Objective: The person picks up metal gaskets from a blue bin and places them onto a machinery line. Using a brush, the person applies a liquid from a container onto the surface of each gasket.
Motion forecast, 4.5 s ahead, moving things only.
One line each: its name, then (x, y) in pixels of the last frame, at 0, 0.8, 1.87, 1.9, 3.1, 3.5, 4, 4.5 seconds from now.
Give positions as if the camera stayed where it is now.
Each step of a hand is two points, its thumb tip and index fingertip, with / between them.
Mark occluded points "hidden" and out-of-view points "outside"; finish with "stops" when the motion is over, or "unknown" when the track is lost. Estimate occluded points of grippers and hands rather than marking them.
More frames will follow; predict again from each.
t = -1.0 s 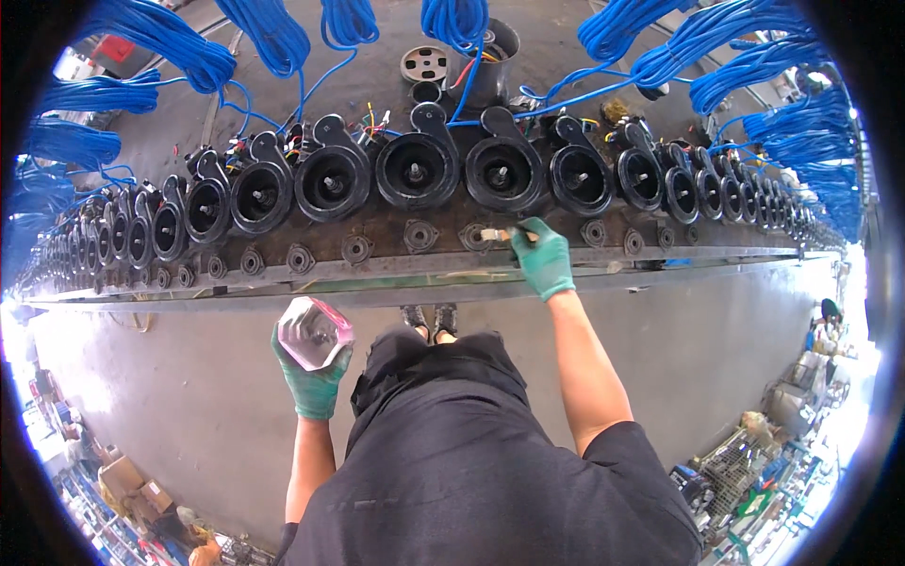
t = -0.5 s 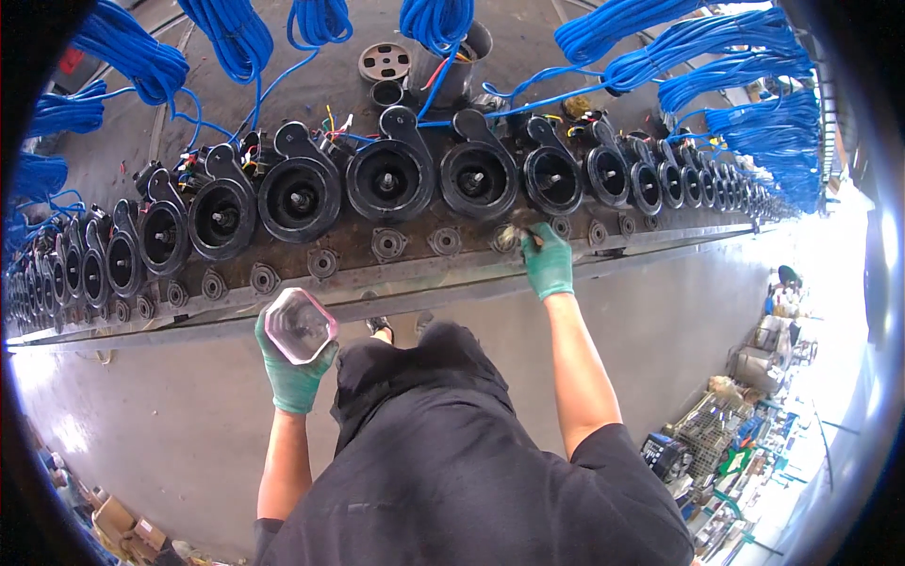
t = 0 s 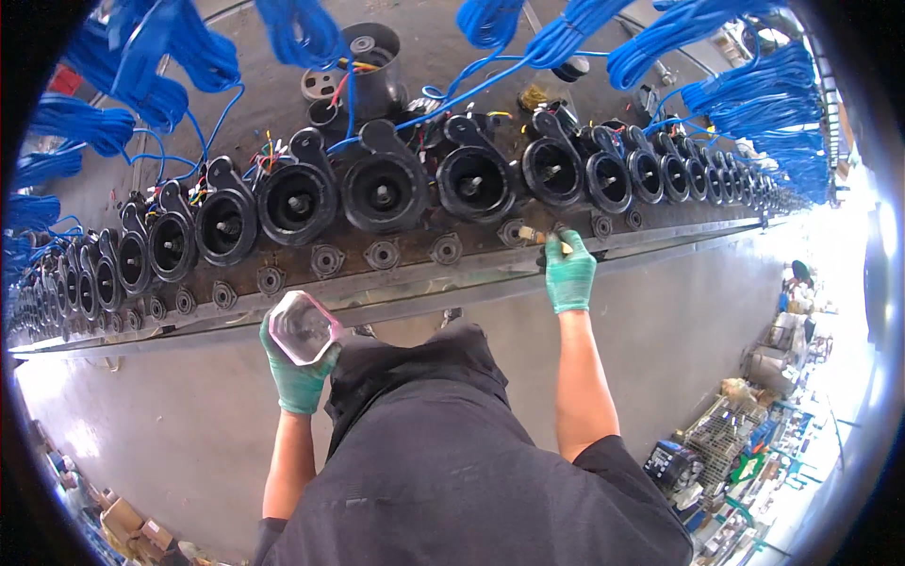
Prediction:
pink translucent plastic container: (304, 328) (389, 341) (484, 315) (489, 316) (565, 297) (596, 278) (653, 238) (661, 219)
small wooden-handled brush: (544, 239) (575, 233) (614, 233) (614, 233) (641, 217) (648, 218) (704, 247) (686, 244)
left hand: (341, 340)/(296, 305) (428, 346)/(366, 320) (508, 321)/(466, 295) (512, 320)/(474, 294) (586, 313)/(558, 275) (605, 301)/(585, 255) (656, 257)/(649, 223) (667, 233)/(652, 214)
right hand: (550, 236)/(552, 236) (581, 232)/(583, 231) (620, 230)/(620, 230) (616, 229)/(617, 228) (643, 212)/(644, 212) (651, 212)/(651, 213) (707, 253)/(706, 246) (689, 243)/(685, 228)

